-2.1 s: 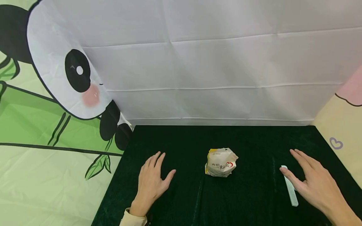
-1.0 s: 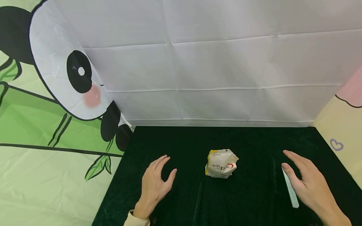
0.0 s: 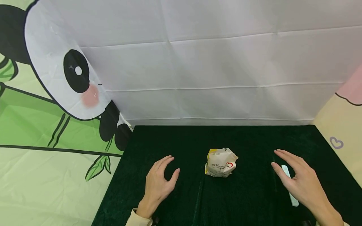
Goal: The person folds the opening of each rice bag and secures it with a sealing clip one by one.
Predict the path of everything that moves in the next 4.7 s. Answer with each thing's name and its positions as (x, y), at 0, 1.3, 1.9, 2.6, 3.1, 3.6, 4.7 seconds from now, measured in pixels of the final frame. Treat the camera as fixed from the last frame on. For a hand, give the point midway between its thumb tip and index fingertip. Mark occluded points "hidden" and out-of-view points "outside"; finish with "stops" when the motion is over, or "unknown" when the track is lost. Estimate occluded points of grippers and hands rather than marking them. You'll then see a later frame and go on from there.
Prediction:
right hand: (268, 156) (262, 155) (256, 155) (251, 154) (249, 154) (246, 154) (241, 154)

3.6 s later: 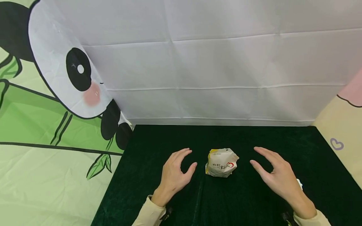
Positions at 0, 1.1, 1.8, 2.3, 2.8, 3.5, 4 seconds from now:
left hand: (189, 157) (193, 156) (195, 156) (196, 155) (197, 154) (200, 153) unknown
right hand: (247, 154) (242, 154) (241, 153) (241, 153) (241, 152) (239, 152) (237, 151)

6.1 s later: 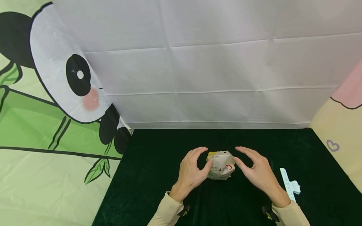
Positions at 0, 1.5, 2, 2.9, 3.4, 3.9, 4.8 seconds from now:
left hand: (205, 154) (209, 155) (211, 155) (214, 152) (215, 152) (217, 153) (219, 152)

